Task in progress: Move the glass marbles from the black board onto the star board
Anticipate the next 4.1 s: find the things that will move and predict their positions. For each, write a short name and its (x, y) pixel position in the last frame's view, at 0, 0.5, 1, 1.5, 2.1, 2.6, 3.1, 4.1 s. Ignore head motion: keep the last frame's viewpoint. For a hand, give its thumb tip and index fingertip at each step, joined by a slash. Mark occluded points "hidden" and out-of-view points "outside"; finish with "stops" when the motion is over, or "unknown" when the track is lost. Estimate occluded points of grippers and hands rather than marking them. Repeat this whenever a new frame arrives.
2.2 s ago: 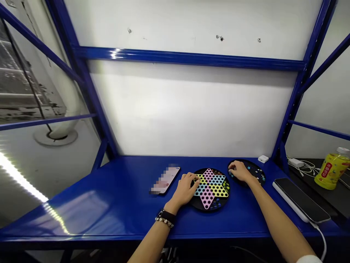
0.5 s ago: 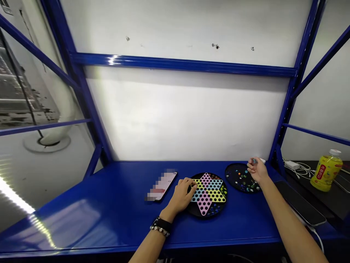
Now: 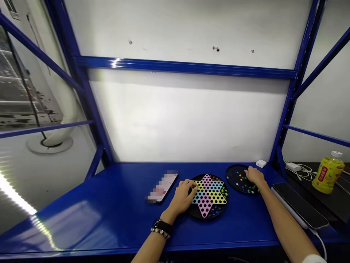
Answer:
right hand: (246, 169)/(248, 172) (235, 170)/(237, 170) (195, 176)/(198, 176) (193, 176)/(194, 176) (203, 163)/(201, 170) (239, 170)/(238, 171) (227, 178)/(228, 179) (264, 183)/(261, 181)

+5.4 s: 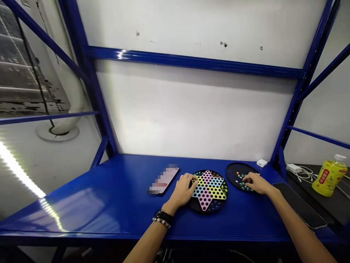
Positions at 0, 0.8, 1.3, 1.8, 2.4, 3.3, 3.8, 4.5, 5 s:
right hand: (248, 183)/(243, 181) (232, 181)/(230, 182) (242, 175)/(238, 176) (247, 191)/(246, 189) (236, 187)/(235, 186) (199, 174)/(196, 174) (211, 171)/(209, 169) (261, 183)/(260, 183) (257, 180)/(254, 176)

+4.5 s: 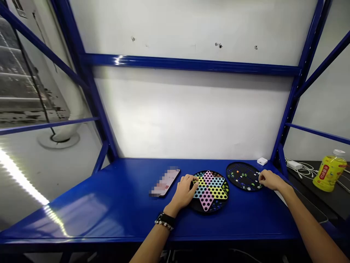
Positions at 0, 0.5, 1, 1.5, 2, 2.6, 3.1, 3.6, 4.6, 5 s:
right hand: (262, 181)/(260, 181) (258, 178)/(255, 174) (263, 184)/(262, 183) (259, 179)/(256, 175) (258, 182)/(250, 179) (248, 183)/(244, 184) (241, 180)/(241, 179) unknown

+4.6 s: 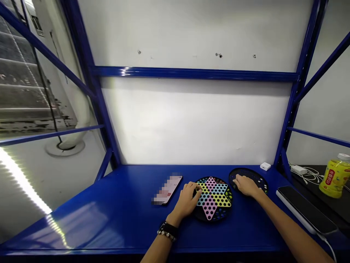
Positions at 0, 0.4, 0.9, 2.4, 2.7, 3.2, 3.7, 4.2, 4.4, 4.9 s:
left hand: (201, 189)/(201, 192) (201, 189)/(202, 191) (201, 189)/(202, 192) (201, 188)/(202, 190) (201, 188)/(202, 189) (187, 180)/(191, 179) (186, 181)/(190, 180) (187, 181)/(191, 181) (187, 181)/(191, 181) (193, 182)/(195, 182)
right hand: (235, 179)/(237, 182) (252, 170)/(253, 178) (253, 192)/(254, 193) (242, 193)/(247, 196) (242, 193)/(247, 197) (202, 179)/(207, 185) (190, 188)/(190, 189) (188, 186)/(188, 183) (190, 187)/(192, 184) (268, 187)/(266, 185)

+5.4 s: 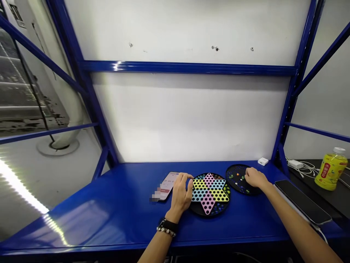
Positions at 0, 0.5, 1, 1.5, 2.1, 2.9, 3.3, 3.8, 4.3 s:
left hand: (191, 180)/(194, 180) (190, 181)/(195, 180) (192, 181)/(196, 181) (192, 181)/(196, 182) (183, 179)/(189, 178) (186, 178)/(190, 179) (186, 179)/(190, 179) (186, 178)/(191, 180) (183, 178)/(188, 180)
right hand: (248, 175)/(248, 176) (238, 174)/(240, 176) (228, 172)/(229, 173) (225, 171)/(227, 174) (187, 202)/(185, 195) (228, 187)/(226, 183) (243, 186)/(239, 186) (227, 179)/(224, 180) (192, 202)/(191, 200)

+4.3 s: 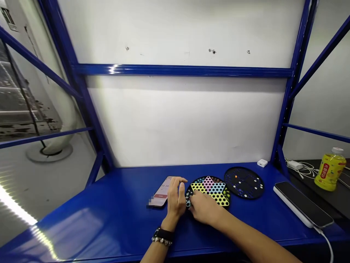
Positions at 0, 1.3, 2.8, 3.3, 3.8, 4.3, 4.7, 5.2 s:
round black board lid with printed game face: (244, 183) (244, 183) (206, 204) (207, 198) (207, 199) (208, 197) (208, 195) (237, 155)
left hand: (181, 183)/(187, 184) (183, 183)/(189, 185) (186, 189)/(190, 177) (196, 188)/(195, 181) (208, 203)/(204, 179) (195, 186)/(191, 182) (193, 182)/(188, 187) (194, 184)/(194, 184)
right hand: (191, 207)/(190, 205) (203, 200)/(202, 202) (219, 171)/(216, 174) (212, 181)/(212, 177) (203, 196)/(208, 177) (214, 181)/(219, 177) (216, 179)/(225, 182) (251, 154)/(251, 162)

